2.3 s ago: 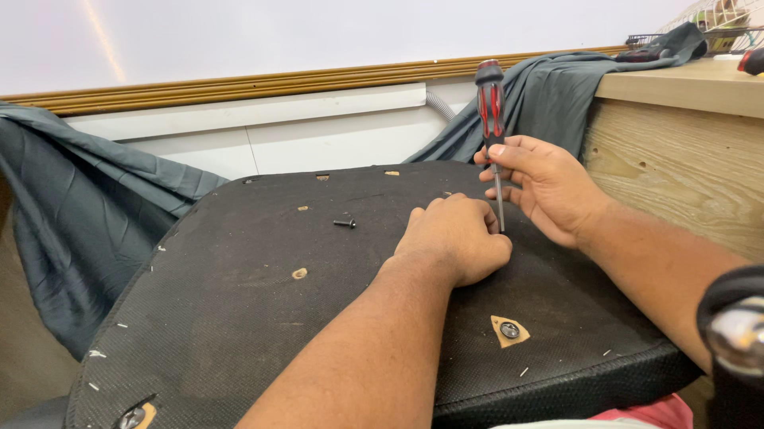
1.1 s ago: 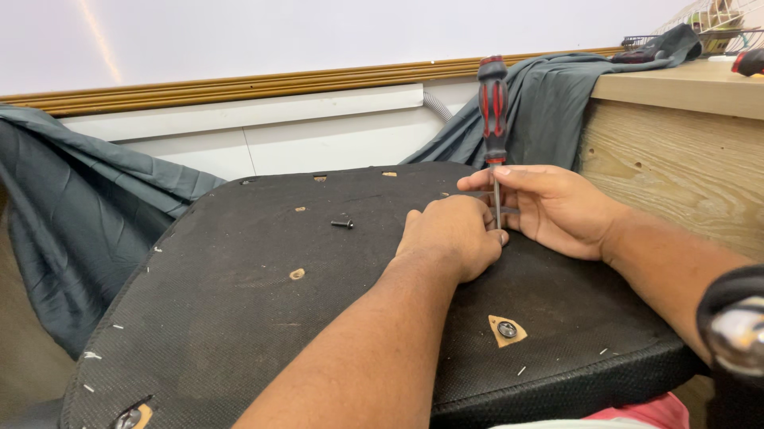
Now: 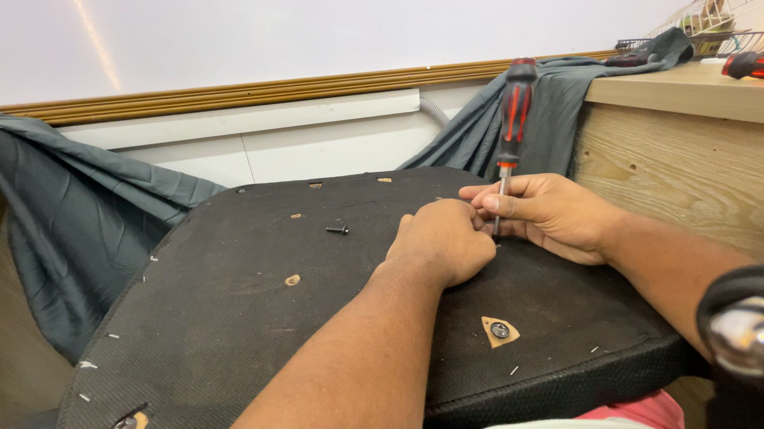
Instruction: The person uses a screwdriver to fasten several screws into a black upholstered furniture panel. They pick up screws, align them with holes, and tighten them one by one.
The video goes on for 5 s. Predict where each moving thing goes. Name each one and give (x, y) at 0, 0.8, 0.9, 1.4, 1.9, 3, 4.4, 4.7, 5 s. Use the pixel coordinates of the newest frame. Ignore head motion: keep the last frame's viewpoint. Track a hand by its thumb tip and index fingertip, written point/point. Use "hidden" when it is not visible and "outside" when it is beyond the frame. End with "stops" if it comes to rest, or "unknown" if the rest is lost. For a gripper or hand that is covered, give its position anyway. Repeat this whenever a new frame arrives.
red and black screwdriver: (511, 143) (499, 146) (498, 145) (499, 149) (497, 152) (507, 150) (484, 162) (506, 150) (512, 145)
left hand: (479, 241)/(481, 233) (467, 234)/(466, 235) (464, 232)/(465, 233) (460, 237)/(464, 236) (460, 237)/(466, 236) (458, 241)/(464, 238) stops
right hand: (487, 196)/(463, 198) (489, 205)/(470, 200) (492, 198)/(465, 197) (491, 200)/(471, 200) (495, 197)/(475, 201) (495, 206)/(474, 199) (488, 203)/(477, 209) (495, 197)/(485, 198) (500, 191)/(490, 193)

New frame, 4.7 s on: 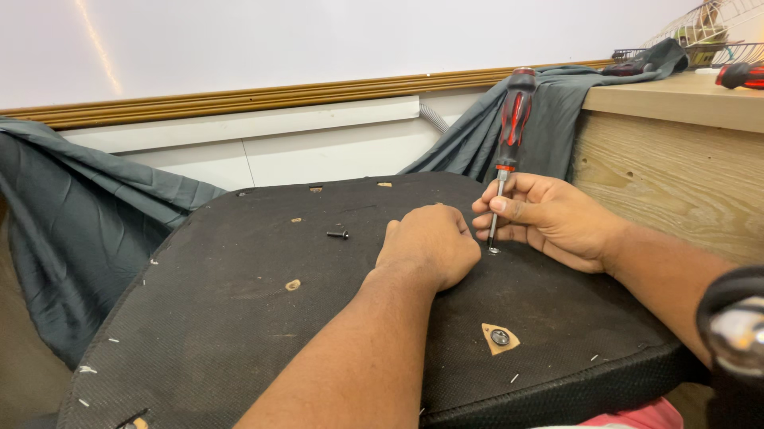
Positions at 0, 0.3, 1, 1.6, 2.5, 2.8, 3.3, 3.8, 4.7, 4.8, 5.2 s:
red and black screwdriver: (507, 153) (513, 147) (497, 151) (499, 151) (493, 151) (498, 156) (501, 154) (506, 149) (491, 150) (481, 153) (442, 153)
left hand: (460, 245)/(467, 247) (459, 246)/(466, 245) (461, 249)/(468, 249) (463, 246)/(468, 248) (476, 242)/(472, 249) (485, 253)/(485, 252) (489, 264)/(491, 252) (489, 260)/(493, 252) (487, 263)/(496, 253) (475, 263)/(482, 251) (381, 250)/(389, 247)
right hand: (496, 200)/(486, 200) (501, 194)/(491, 196) (490, 205)/(491, 203) (489, 204)/(478, 206) (494, 203)/(480, 206) (493, 203)/(481, 205) (495, 200)/(487, 199) (502, 193)/(489, 193) (492, 193)/(485, 190) (486, 195)/(479, 192) (445, 196)/(438, 192)

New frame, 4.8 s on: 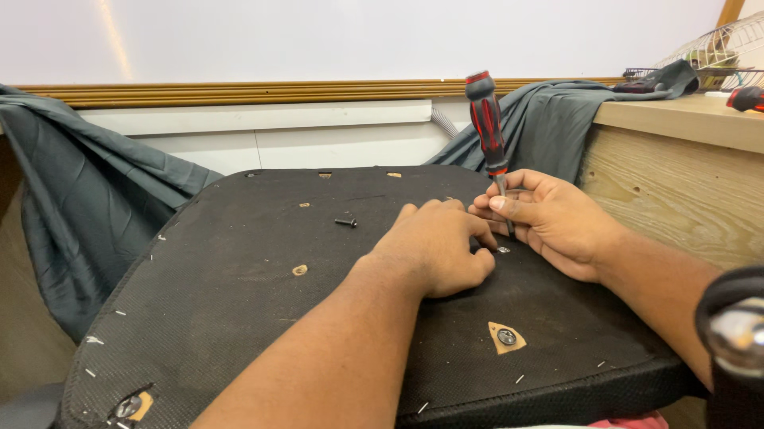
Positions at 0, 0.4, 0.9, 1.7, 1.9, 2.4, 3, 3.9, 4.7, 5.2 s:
red and black screwdriver: (494, 153) (455, 150) (403, 150) (380, 154) (389, 154) (358, 181) (362, 180) (383, 167) (387, 162) (387, 161)
small black screw: hidden hidden hidden (359, 221) hidden hidden hidden hidden (295, 199) (292, 219)
small black screw: hidden hidden hidden hidden hidden hidden (342, 254) hidden (305, 265) (305, 265)
left hand: (482, 261)/(489, 251) (389, 243)/(397, 240) (384, 242)/(389, 238) (357, 242)/(341, 218) (368, 231)/(354, 229) (339, 232)/(337, 235) (360, 237)/(348, 233) (330, 223)/(334, 207) (298, 209)/(293, 205) (291, 204)/(295, 202)
right hand: (497, 194)/(490, 191) (455, 193)/(448, 189) (405, 189)/(393, 186) (379, 189)/(374, 186) (383, 188)/(380, 186) (378, 202)/(372, 207) (383, 199)/(374, 207) (397, 184)/(381, 198) (401, 181)/(386, 193) (402, 182)/(384, 192)

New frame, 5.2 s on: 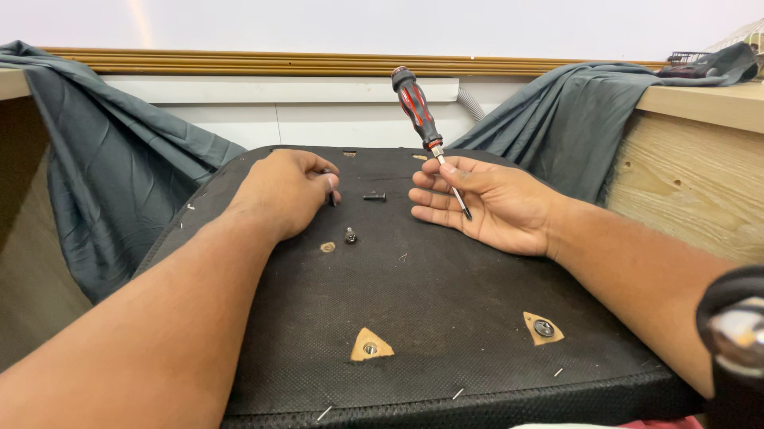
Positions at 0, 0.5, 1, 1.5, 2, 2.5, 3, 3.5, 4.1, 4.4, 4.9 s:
red and black screwdriver: (431, 138) (419, 131) (365, 125) (358, 104) (381, 125) (349, 123) (322, 117) (338, 120) (331, 122) (331, 124) (309, 123)
small black screw: (331, 195) (325, 209) (317, 222) hidden hidden hidden hidden hidden hidden hidden hidden
left hand: (331, 180)/(334, 179) (335, 220)/(320, 223) (337, 236)/(319, 241) (346, 245)/(323, 242) (341, 242)/(311, 246) (339, 241)/(311, 250) (338, 238)/(317, 237) (334, 238)/(320, 235) (334, 235)/(320, 236) (335, 238)/(314, 239) (337, 239)/(310, 238)
right hand: (445, 161)/(425, 171) (426, 163)/(410, 166) (372, 168)/(353, 173) (345, 158)/(327, 158) (354, 180)/(338, 186) (331, 186)/(317, 184) (321, 172)/(303, 180) (328, 177)/(312, 185) (324, 184)/(304, 190) (322, 187)/(317, 187) (312, 189)/(305, 190)

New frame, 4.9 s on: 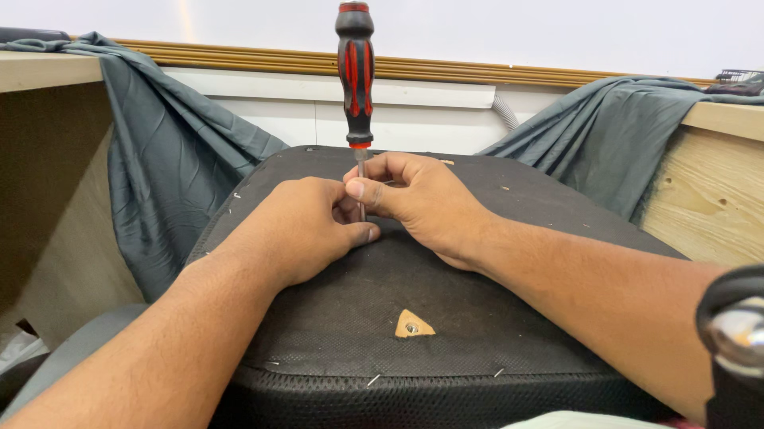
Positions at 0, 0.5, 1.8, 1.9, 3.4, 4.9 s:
red and black screwdriver: (359, 119) (367, 121) (364, 120) (376, 123) (352, 120) (373, 127)
left hand: (376, 233)/(350, 231) (363, 235)/(343, 217) (326, 225)/(332, 212) (327, 225)/(332, 214) (325, 224)/(332, 220) (331, 225)/(336, 216)
right hand: (357, 183)/(348, 184) (363, 188)/(351, 183) (359, 196)/(352, 187) (361, 190)/(346, 187) (358, 197)/(354, 181) (361, 199)/(351, 192)

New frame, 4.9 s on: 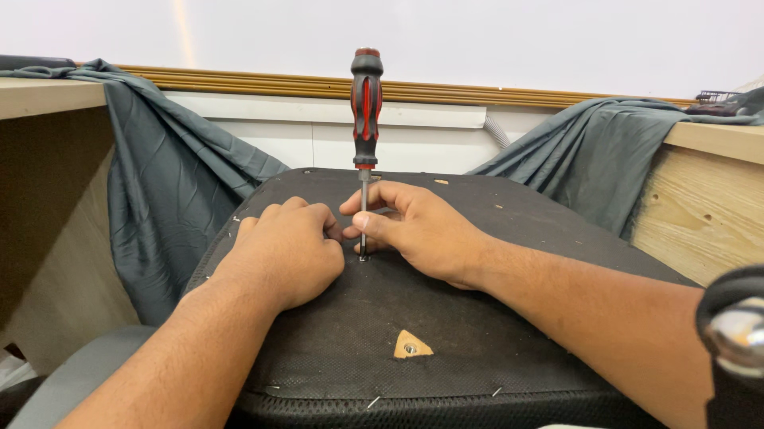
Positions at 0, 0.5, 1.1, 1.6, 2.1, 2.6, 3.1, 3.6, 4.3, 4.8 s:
red and black screwdriver: (365, 150) (356, 147) (371, 149) (383, 148) (388, 150) (365, 150) (371, 148) (375, 150) (381, 152) (368, 152)
left hand: (326, 246)/(330, 236) (323, 244)/(328, 241) (328, 247)/(332, 241) (346, 247)/(340, 238) stops
right hand: (355, 220)/(345, 213) (356, 218)/(341, 205) (361, 218)/(356, 209) (363, 215)/(348, 204) (366, 220)/(349, 207) (366, 222)/(359, 211) (364, 220)/(351, 207) (364, 219)/(351, 209) (364, 216)/(346, 214) (364, 223)/(361, 219)

